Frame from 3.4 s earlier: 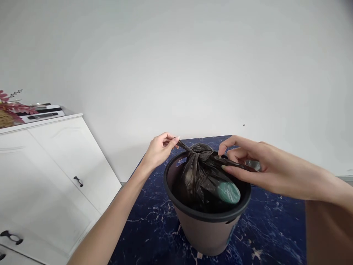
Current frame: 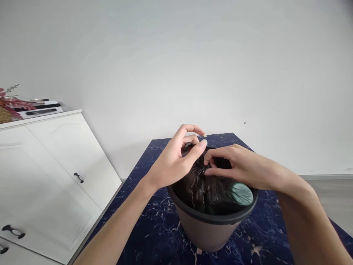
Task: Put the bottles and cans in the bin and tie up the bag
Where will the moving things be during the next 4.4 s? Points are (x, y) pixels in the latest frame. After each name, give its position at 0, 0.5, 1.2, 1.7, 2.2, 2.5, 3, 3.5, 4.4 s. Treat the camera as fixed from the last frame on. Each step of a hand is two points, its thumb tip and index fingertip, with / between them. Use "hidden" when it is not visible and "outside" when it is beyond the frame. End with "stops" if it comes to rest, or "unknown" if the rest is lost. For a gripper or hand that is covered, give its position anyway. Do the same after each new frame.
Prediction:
filled black trash bag: (212, 188) (212, 181) (207, 168) (261, 166) (314, 163) (299, 201) (290, 217) stops
brown plastic bin with dark rim: (211, 211) (211, 211) (201, 214) (204, 199) (195, 181) (179, 173) (172, 171) stops
flat empty black plastic bag: (238, 165) (238, 165) (238, 165) (238, 165) (238, 165) (238, 165) (238, 165) (238, 165) (216, 177)
left hand: (207, 142)/(204, 138) (189, 155)/(184, 138) (209, 217)/(167, 157) (216, 225)/(170, 164) (199, 184)/(189, 185) (183, 172)/(172, 173) (164, 179)/(144, 162) (150, 174)/(149, 175) (150, 181)/(152, 182)
right hand: (201, 171)/(208, 172) (200, 153)/(207, 156) (208, 135)/(211, 138) unknown

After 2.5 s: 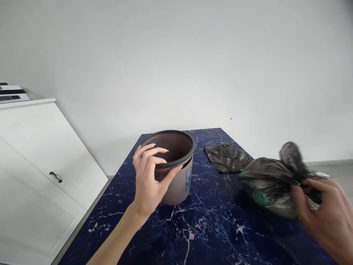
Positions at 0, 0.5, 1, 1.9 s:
filled black trash bag: (276, 185) (268, 199) stops
brown plastic bin with dark rim: (171, 167) (164, 165) stops
flat empty black plastic bag: (227, 158) (227, 158) (227, 158) (206, 169)
left hand: (177, 165)/(167, 167) (157, 173)/(136, 156) (140, 170)/(139, 171) (140, 177)/(142, 178)
right hand: (289, 188)/(298, 183) (261, 209)/(272, 196) (201, 188)/(204, 178) (203, 187)/(205, 169)

